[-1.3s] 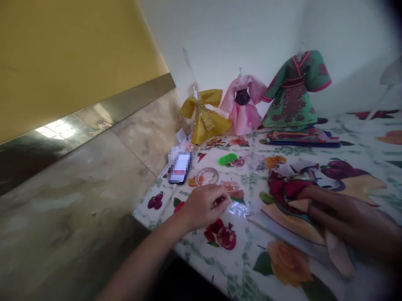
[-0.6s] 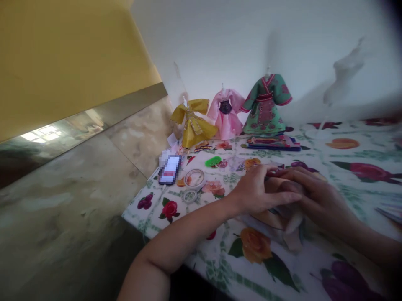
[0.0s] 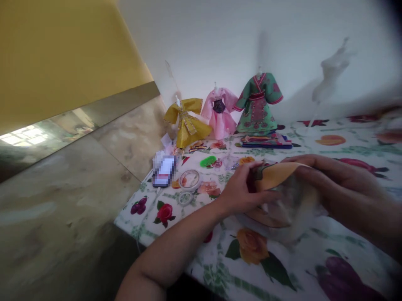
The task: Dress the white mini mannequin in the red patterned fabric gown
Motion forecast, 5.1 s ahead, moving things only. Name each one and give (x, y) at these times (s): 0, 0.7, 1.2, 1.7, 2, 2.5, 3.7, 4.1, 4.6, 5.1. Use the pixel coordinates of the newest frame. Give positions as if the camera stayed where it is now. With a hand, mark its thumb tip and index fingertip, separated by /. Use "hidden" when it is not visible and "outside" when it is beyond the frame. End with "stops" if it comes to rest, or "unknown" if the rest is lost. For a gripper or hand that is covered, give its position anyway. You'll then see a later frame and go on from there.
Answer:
red patterned fabric gown skirt: (283, 199) (269, 194) (272, 188) (299, 189) (315, 246) (294, 267) (303, 254) (315, 254) (276, 235) (269, 216)
left hand: (280, 196)/(264, 163) (250, 168)/(252, 173) (234, 141)/(234, 146) (249, 115)/(242, 127) (249, 205)/(245, 218) (245, 195)/(252, 190) (248, 179)/(257, 176) (262, 188)/(249, 186) (264, 181)/(251, 181) (240, 172)/(229, 179)
right hand: (290, 168)/(280, 170) (294, 158)/(295, 171) (314, 157)/(312, 164) outside unknown

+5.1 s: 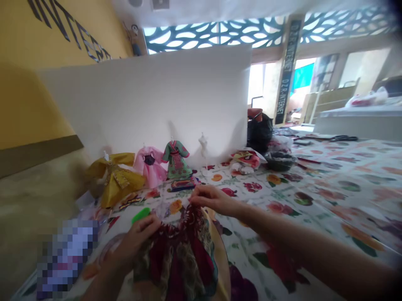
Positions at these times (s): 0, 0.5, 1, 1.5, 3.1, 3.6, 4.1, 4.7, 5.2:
red patterned fabric gown skirt: (183, 255) (191, 237) (192, 233) (190, 248) hidden (184, 235) (181, 229) (188, 259) (183, 267)
white mini mannequin: (203, 147) (203, 147) (204, 147) (208, 141) (179, 189) (163, 182) (158, 179) (155, 193) (161, 197)
left hand: (162, 220)/(156, 230) (167, 234)/(163, 236) (166, 240)/(164, 242) (164, 237)/(161, 240) unknown
right hand: (191, 200)/(196, 205) (202, 157)/(204, 154) (201, 146)/(203, 145) (204, 141)/(206, 143) (175, 199)/(172, 191) (180, 207)/(182, 213) unknown

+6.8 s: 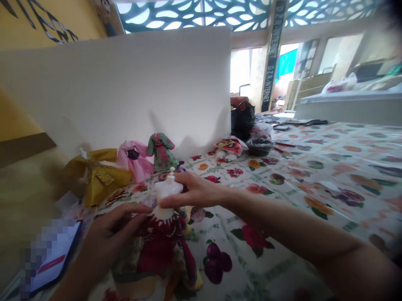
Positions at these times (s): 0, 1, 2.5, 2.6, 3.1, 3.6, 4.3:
red patterned fabric gown skirt: (160, 255) (163, 282) (158, 267) (147, 250) (152, 229) (156, 222) (159, 219)
white mini mannequin: (166, 201) (188, 210) (155, 209) (137, 203) (174, 228) (191, 228) (186, 235)
left hand: (145, 214)/(148, 211) (168, 244)/(168, 239) (144, 218)/(146, 212) (125, 209)/(123, 203) (147, 231)/(150, 228) (180, 236)/(182, 234) (177, 237)/(173, 224)
right hand: (160, 204)/(173, 200) (189, 213)/(175, 205) (149, 218)/(150, 213) (134, 215)/(138, 208) (178, 237)/(166, 226) (204, 231)/(187, 224) (184, 228)/(181, 228)

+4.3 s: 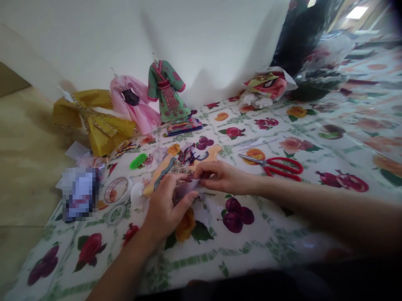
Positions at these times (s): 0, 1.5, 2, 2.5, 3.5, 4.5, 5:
red patterned fabric gown skirt: (171, 174) (179, 174) (182, 175) (181, 174) (176, 179) (179, 184) (181, 185)
white mini mannequin: (195, 187) (195, 187) (195, 187) (195, 187) (195, 187) (205, 200) (210, 202)
left hand: (193, 192)/(188, 179) (177, 190)/(180, 188) (179, 189)/(186, 186) (179, 191)/(184, 190) (178, 199)/(183, 200) (189, 216)/(187, 222) (197, 206)/(193, 215)
right hand: (202, 184)/(198, 184) (207, 187)/(203, 185) (191, 168)/(191, 171) (185, 160)/(186, 162) (195, 177)/(189, 179) (208, 194)/(198, 193) (206, 216)/(200, 196)

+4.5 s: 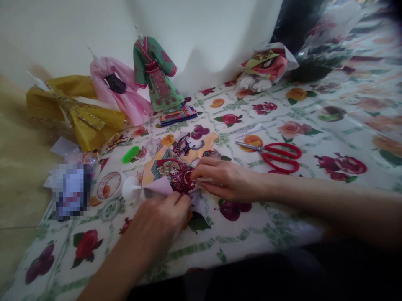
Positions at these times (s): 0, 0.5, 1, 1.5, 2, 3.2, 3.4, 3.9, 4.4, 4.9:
red patterned fabric gown skirt: (173, 176) (176, 176) (174, 176) (175, 177) (174, 176) (172, 180) (172, 179) (174, 188) (171, 190) (180, 204)
white mini mannequin: (201, 191) (205, 192) (202, 196) (202, 192) (201, 193) (200, 195) (201, 194) (202, 189) (206, 186) (204, 175)
left hand: (185, 208)/(183, 214) (193, 197)/(189, 206) (194, 205)/(195, 196) (189, 196)/(190, 201) (188, 196)/(195, 190) (184, 202)/(182, 213) (186, 200)/(185, 210) (179, 205)/(179, 216) (179, 225)/(177, 230) (178, 195)/(183, 179)
right hand: (204, 184)/(193, 184) (203, 207)/(196, 187) (204, 192)/(204, 193) (205, 196)/(198, 191) (205, 192)/(204, 195) (203, 195)/(193, 189) (202, 191)/(193, 188) (202, 187)/(192, 184) (202, 200)/(198, 196) (202, 178)/(194, 172)

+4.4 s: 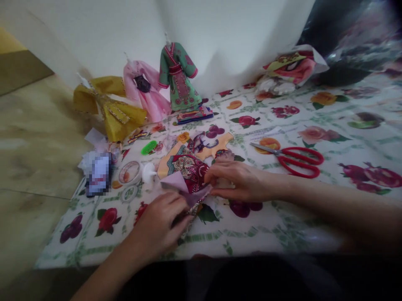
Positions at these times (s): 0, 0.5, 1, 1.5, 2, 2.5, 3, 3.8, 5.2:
red patterned fabric gown skirt: (185, 180) (192, 193) (192, 181) (189, 185) (190, 183) (189, 192) (185, 194) (182, 193) (185, 191)
white mini mannequin: (217, 183) (216, 173) (216, 173) (216, 173) (216, 173) (216, 173) hidden hidden hidden
left hand: (190, 212)/(187, 216) (191, 185)/(197, 171) (213, 223)/(214, 210) (205, 223)/(206, 229) (211, 226)/(209, 224) (182, 187)/(187, 170) (168, 175)/(169, 178) (175, 162)/(178, 157) (182, 139)/(190, 139)
right hand: (213, 191)/(210, 188) (215, 172)/(208, 165) (215, 179)/(209, 169) (215, 176)/(208, 164) (214, 177)/(209, 163) (213, 181)/(199, 169) (216, 177)/(199, 169) stops

